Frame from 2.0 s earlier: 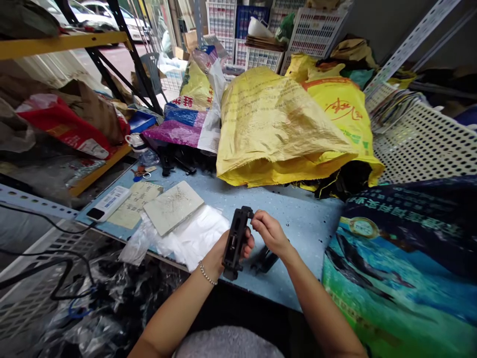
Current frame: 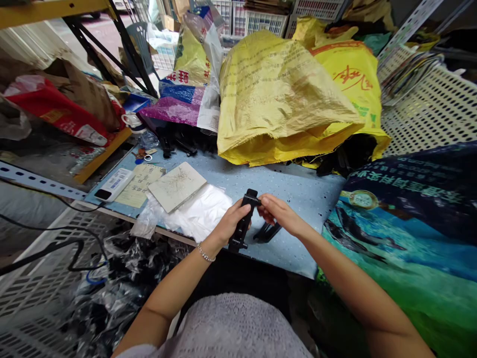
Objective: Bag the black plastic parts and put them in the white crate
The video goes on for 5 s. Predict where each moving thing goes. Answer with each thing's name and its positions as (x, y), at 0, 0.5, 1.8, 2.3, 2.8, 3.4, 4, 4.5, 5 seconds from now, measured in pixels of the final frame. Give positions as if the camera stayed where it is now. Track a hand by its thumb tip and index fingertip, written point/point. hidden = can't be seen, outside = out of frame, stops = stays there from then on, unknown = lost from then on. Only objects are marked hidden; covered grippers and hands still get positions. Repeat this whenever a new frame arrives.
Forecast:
black plastic part: (244, 221) (245, 224) (259, 215) (279, 231) stops
black plastic part: hidden hidden (331, 164) (266, 198) (254, 199) (249, 203) (263, 224) stops
black plastic part: hidden hidden hidden hidden hidden (325, 167) (265, 215) (244, 183) (248, 223)
left hand: (251, 204)/(254, 206) (250, 209)/(255, 209) (257, 215)/(252, 201) (275, 192)/(270, 182) (257, 190)/(251, 178) (253, 204)/(252, 196) (274, 207)/(268, 191) (251, 187)/(244, 172) (245, 209)/(246, 201)
right hand: (259, 199)/(258, 210) (258, 209)/(261, 217) (321, 164)/(332, 161) (289, 210)/(287, 201) (260, 215)/(261, 226) (325, 168)/(322, 170) (272, 186)/(270, 199) (270, 208)/(265, 216) (316, 152)/(318, 153)

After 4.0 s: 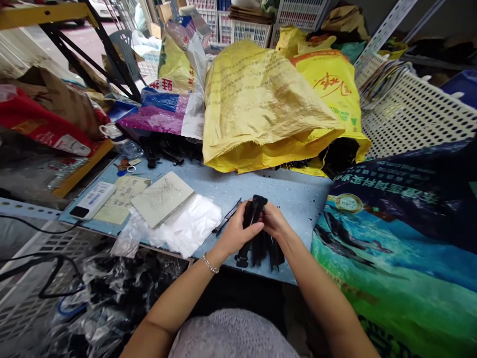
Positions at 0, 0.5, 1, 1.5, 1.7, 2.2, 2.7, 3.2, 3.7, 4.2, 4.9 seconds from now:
black plastic part: (250, 229) (230, 194) (237, 235) stops
black plastic part: hidden hidden hidden (299, 176) (303, 182) (277, 200) (242, 232) (203, 238) (227, 231) (204, 225) (159, 266)
clear plastic bag: hidden hidden hidden hidden hidden hidden hidden hidden (198, 220) (190, 227) (163, 262)
left hand: (259, 221)/(254, 202) (238, 198)/(230, 181) (234, 220)/(235, 211) (233, 224)/(233, 212) (240, 219)/(243, 209) (247, 218)/(249, 209) (244, 234)/(240, 209) (202, 230)/(200, 214) (200, 232)/(200, 235) (181, 229)/(191, 224) (160, 321)/(175, 296)
right hand: (258, 197)/(258, 209) (258, 218)/(254, 226) (303, 157)/(305, 158) (303, 169)/(307, 172) (300, 192)/(299, 190) (288, 208)/(284, 198) (255, 227)/(254, 228) (219, 263)/(221, 274) (232, 245)/(227, 240) (208, 238)/(203, 238) (181, 295)/(177, 280)

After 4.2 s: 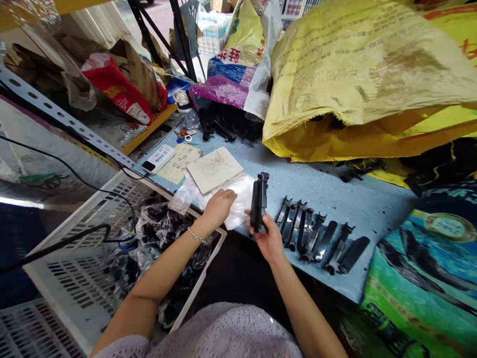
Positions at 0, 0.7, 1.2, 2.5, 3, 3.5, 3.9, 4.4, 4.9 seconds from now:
black plastic part: (320, 241) (320, 241) (320, 241) (320, 241) (320, 241) (320, 241) (320, 241) (320, 241) (295, 228)
black plastic part: (302, 229) (302, 229) (302, 229) (302, 229) (289, 222) (269, 200) (251, 220) (207, 235) hidden
black plastic part: (288, 221) (288, 221) (277, 219) (216, 226) hidden hidden hidden hidden hidden
black plastic part: (259, 203) (218, 227) hidden hidden hidden hidden hidden hidden hidden
clear plastic bag: (238, 202) (218, 224) hidden hidden hidden hidden hidden hidden hidden
clear plastic bag: hidden hidden hidden hidden hidden (242, 203) (244, 198) (206, 235) hidden
left hand: (230, 201)/(240, 199) (212, 274)/(229, 258) (164, 237)/(164, 240) (209, 268)/(224, 255) (196, 225)/(196, 228) (244, 203)/(244, 203) (231, 196)/(244, 185) (202, 265)/(214, 260) unknown
right hand: (260, 216)/(254, 215) (236, 258)/(229, 244) (284, 228)/(287, 220) (257, 246)/(251, 234) (295, 227)/(296, 215) (266, 209)/(259, 205) (256, 227)/(250, 227) (282, 248)/(267, 235) (305, 237)/(309, 223)

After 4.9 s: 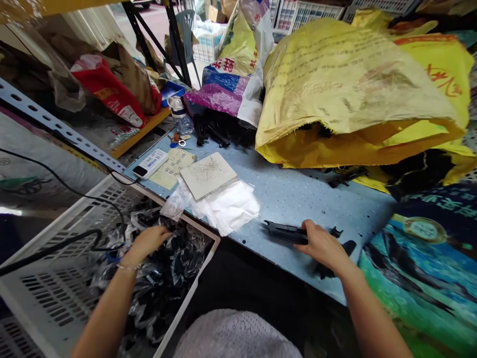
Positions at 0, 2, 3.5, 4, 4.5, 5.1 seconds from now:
black plastic part: (340, 251) (311, 235) (245, 210) hidden hidden hidden
black plastic part: hidden hidden hidden hidden (351, 175) (321, 204)
right hand: (296, 241)/(299, 227) (315, 244)/(311, 229) (245, 232)/(244, 219) (226, 269)/(221, 263) (348, 178)/(346, 182) (333, 208)/(336, 200)

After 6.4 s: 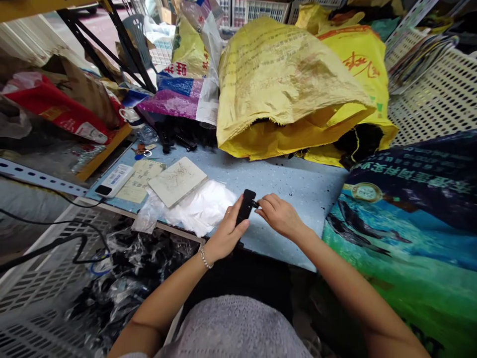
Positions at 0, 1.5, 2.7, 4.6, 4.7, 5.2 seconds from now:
black plastic part: (244, 212) (282, 231) stops
black plastic part: hidden hidden (253, 193) (272, 223) stops
black plastic part: hidden hidden (319, 190) (281, 174) (273, 183) (254, 208)
left hand: (247, 222)/(242, 196) (255, 207)/(254, 198) (261, 200)/(253, 186) (274, 174)/(279, 176) (276, 181)/(279, 179) (259, 206)/(256, 188)

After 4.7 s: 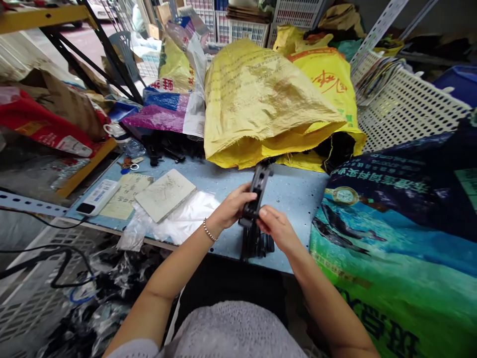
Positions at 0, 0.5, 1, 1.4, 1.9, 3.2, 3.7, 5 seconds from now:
black plastic part: (255, 195) (240, 219) (242, 226) (242, 231) hidden hidden hidden hidden
black plastic part: hidden hidden hidden (280, 198) (243, 215) (250, 234) hidden hidden
black plastic part: hidden hidden hidden (275, 167) (275, 167) (247, 202) (232, 213) hidden
left hand: (258, 193)/(262, 189) (245, 216)/(243, 197) (242, 227)/(236, 208) (253, 205)/(256, 197) (241, 205)/(245, 202) (251, 207)/(245, 187) (235, 206)/(231, 191) unknown
right hand: (260, 211)/(261, 224) (262, 197)/(259, 207) unknown

